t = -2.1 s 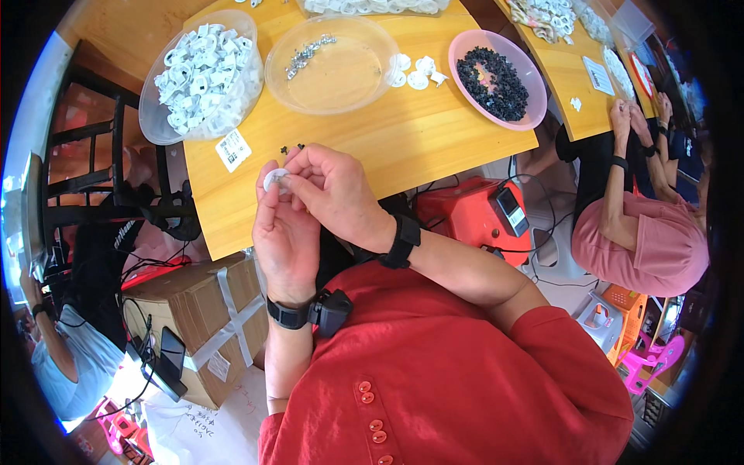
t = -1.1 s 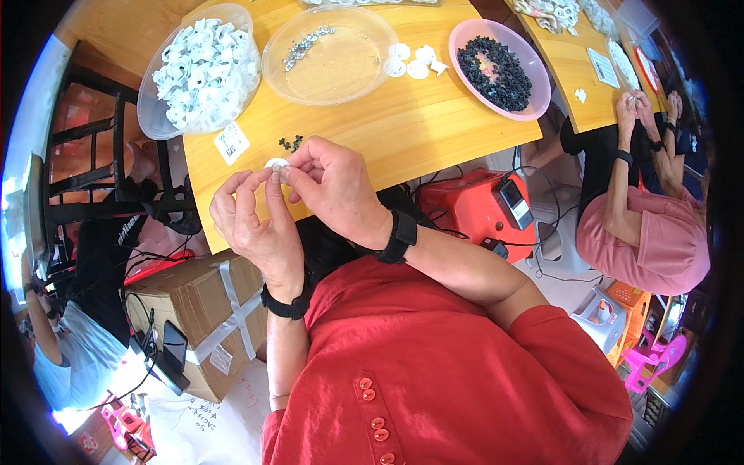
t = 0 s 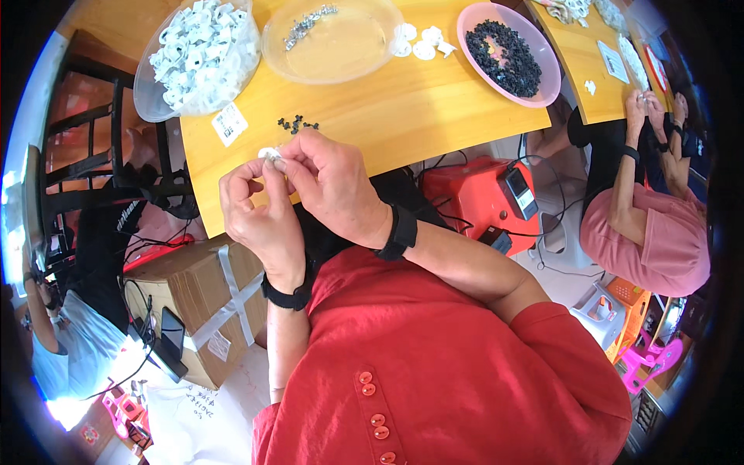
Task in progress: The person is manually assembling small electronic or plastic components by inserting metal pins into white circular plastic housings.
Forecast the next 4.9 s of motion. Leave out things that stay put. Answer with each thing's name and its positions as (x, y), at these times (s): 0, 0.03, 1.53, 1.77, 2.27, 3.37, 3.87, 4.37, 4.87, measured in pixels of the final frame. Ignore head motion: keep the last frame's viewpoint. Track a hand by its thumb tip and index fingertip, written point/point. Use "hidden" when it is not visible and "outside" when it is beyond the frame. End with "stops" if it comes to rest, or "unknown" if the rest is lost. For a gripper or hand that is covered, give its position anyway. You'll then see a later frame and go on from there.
white round plastic housing: (270, 155) (269, 155) (273, 164) (269, 164) (271, 169) (278, 165) (271, 165) (281, 178) (297, 175)
left hand: (270, 167)/(264, 172) (269, 167)/(263, 171) (260, 178)/(257, 150) (264, 180)/(258, 154) (268, 187)/(258, 162) (262, 179)/(266, 153) (266, 172)/(262, 147) (269, 186)/(271, 168) (279, 179)/(293, 157)
right hand: (286, 162)/(296, 162) (286, 162)/(296, 162) (290, 160)/(294, 155) (282, 169)/(290, 167) (285, 185)/(287, 171) (289, 160)/(293, 151) (281, 164)/(284, 159) (295, 186)/(302, 182) (303, 173)/(308, 172)

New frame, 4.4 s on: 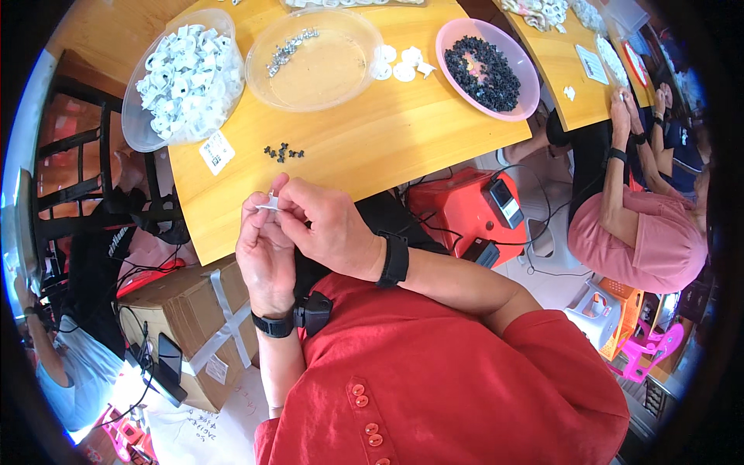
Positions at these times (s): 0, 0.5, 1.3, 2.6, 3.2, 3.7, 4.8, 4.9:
white round plastic housing: (270, 206) (285, 201) (281, 213) (261, 194) (262, 230) (239, 245) (245, 211) (244, 213)
small black plastic insert: hidden (301, 157) (301, 157) (277, 168) (265, 192) (255, 214) (243, 209) (242, 209)
left hand: (258, 214)/(259, 196) (267, 206)/(281, 184) (275, 192)/(287, 198) (271, 175)/(276, 173) (263, 205)/(276, 206) (252, 221)/(254, 225) (234, 217)/(237, 187) (239, 224)/(236, 192)
right hand: (284, 213)/(291, 209) (291, 200)/(296, 198) (319, 150)/(321, 149) (292, 168)/(285, 155) (296, 195)/(283, 189) (261, 214)/(267, 207) (253, 210)/(256, 198) (253, 210)/(257, 197)

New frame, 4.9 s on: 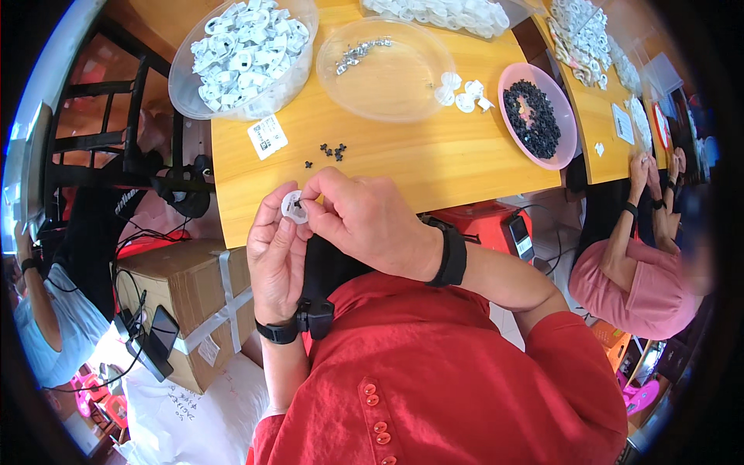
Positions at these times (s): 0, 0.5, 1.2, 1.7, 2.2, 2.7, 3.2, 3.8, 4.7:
white round plastic housing: (294, 207) (290, 215) (298, 223) (301, 220) (303, 216) hidden hidden hidden hidden
white round plastic housing: (485, 103) (485, 103) (485, 103) (485, 103) (485, 103) (485, 103) (485, 102) (403, 155) (325, 191)
small black plastic insert: (298, 203) (290, 218) hidden hidden hidden hidden hidden hidden hidden
left hand: (289, 218)/(287, 183) (284, 230)/(280, 193) (306, 234)/(293, 212) (308, 230)/(300, 208) (304, 224)/(304, 210) (178, 56)/(199, 38) (325, 183)/(330, 176) (341, 196)/(341, 172) (310, 201)/(320, 172)
right hand: (310, 207)/(317, 195) (307, 219)/(310, 207) (312, 230)/(313, 220) (319, 231)/(322, 229) (317, 227)/(322, 220) (474, 138)/(470, 132) (495, 105)/(498, 103) (424, 150)/(423, 150) (357, 202)/(345, 185)

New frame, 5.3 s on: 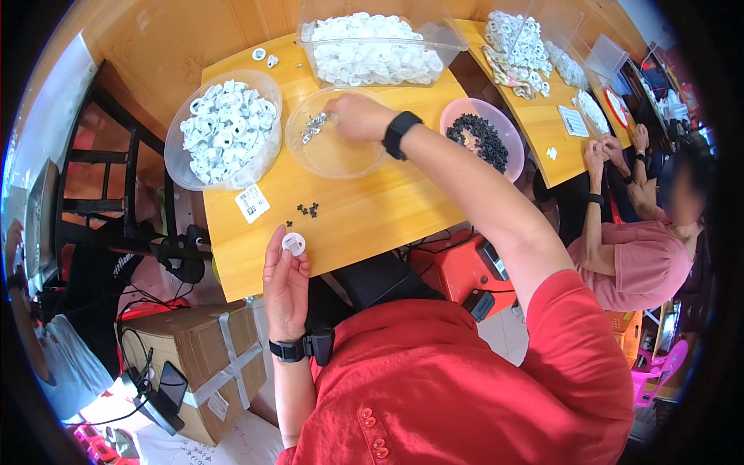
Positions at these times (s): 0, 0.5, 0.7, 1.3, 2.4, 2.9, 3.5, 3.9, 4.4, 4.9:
white round plastic housing: (293, 244) (293, 247) (294, 247) (307, 245) hidden (308, 259) (305, 248) (311, 244) (309, 245) (305, 245)
small metal pin: hidden hidden hidden hidden (308, 234) (313, 238) (319, 245) (322, 240) (316, 243) (316, 246)
left hand: (283, 251)/(281, 227) (283, 256)/(283, 234) (282, 254)/(283, 234) (295, 244)/(300, 228) (304, 242)/(305, 239) (304, 244)/(312, 240) (281, 243)/(299, 225) (308, 252)/(294, 221) (301, 254)/(292, 234) (299, 256)/(289, 230)
right hand: (343, 124)/(328, 117) (343, 135)/(343, 134) (322, 158)/(331, 148) (319, 177)/(331, 182) (319, 230)/(320, 224) (322, 239)/(321, 238) (337, 247)/(337, 242) (336, 239)/(340, 233) (329, 249)/(332, 243) (330, 247)/(331, 241)

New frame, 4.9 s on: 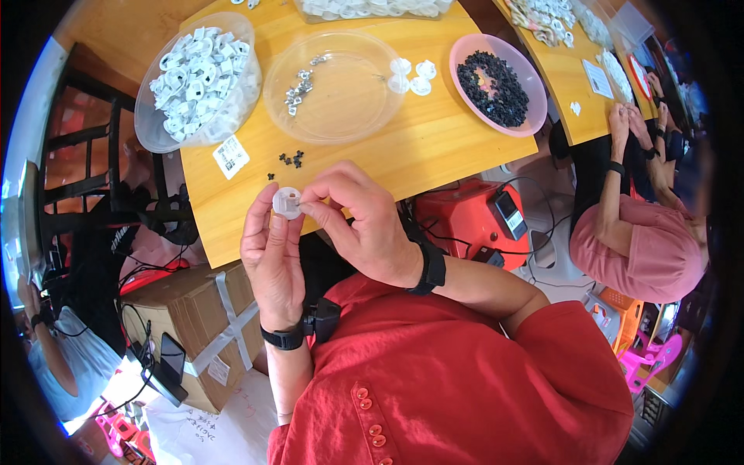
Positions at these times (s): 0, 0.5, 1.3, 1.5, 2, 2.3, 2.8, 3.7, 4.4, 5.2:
white round plastic housing: (287, 202) (288, 202) (286, 200) (281, 202) (283, 202) (280, 203) (282, 204) (273, 214) (256, 212) (274, 208)
left hand: (280, 216)/(269, 185) (283, 216)/(272, 186) (275, 206)/(276, 180) (276, 207)/(277, 184) (273, 211)/(278, 186) (272, 212)/(274, 180) (280, 209)/(275, 183) (262, 214)/(268, 195) (252, 216)/(257, 190) (265, 221)/(265, 191)
right hand: (314, 206)/(314, 198) (309, 206)/(311, 205) (297, 197)/(303, 194) (293, 198)/(297, 196) (295, 198)/(294, 197) (285, 197)/(285, 195) (284, 199)/(286, 197) (286, 211)/(278, 209) (270, 210)/(266, 206) (280, 204)/(280, 199)

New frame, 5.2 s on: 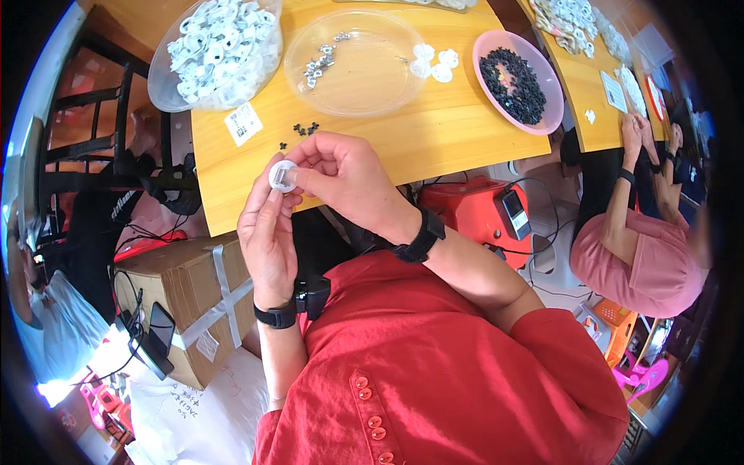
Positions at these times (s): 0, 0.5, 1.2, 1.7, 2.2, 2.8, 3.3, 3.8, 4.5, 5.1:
white round plastic housing: (284, 177) (292, 188) (291, 195) (289, 205) (287, 200) (283, 202) (281, 205) (280, 189) (279, 188) (295, 201)
left hand: (273, 189)/(276, 159) (289, 202)/(283, 173) (291, 207)/(281, 179) (271, 200)/(278, 186) (287, 182)/(298, 178) (283, 186)/(289, 179) (282, 186)/(287, 181) (262, 189)/(275, 167) (280, 201)/(272, 174) (301, 216)/(286, 188)
right hand: (290, 172)/(291, 168) (294, 190)/(295, 182) (316, 163)/(317, 155) (326, 143)/(326, 143) (309, 175)/(308, 174) (316, 174)/(313, 170) (309, 180)/(304, 174) (303, 177)/(307, 166) (292, 190)/(298, 180) (308, 207)/(307, 197)

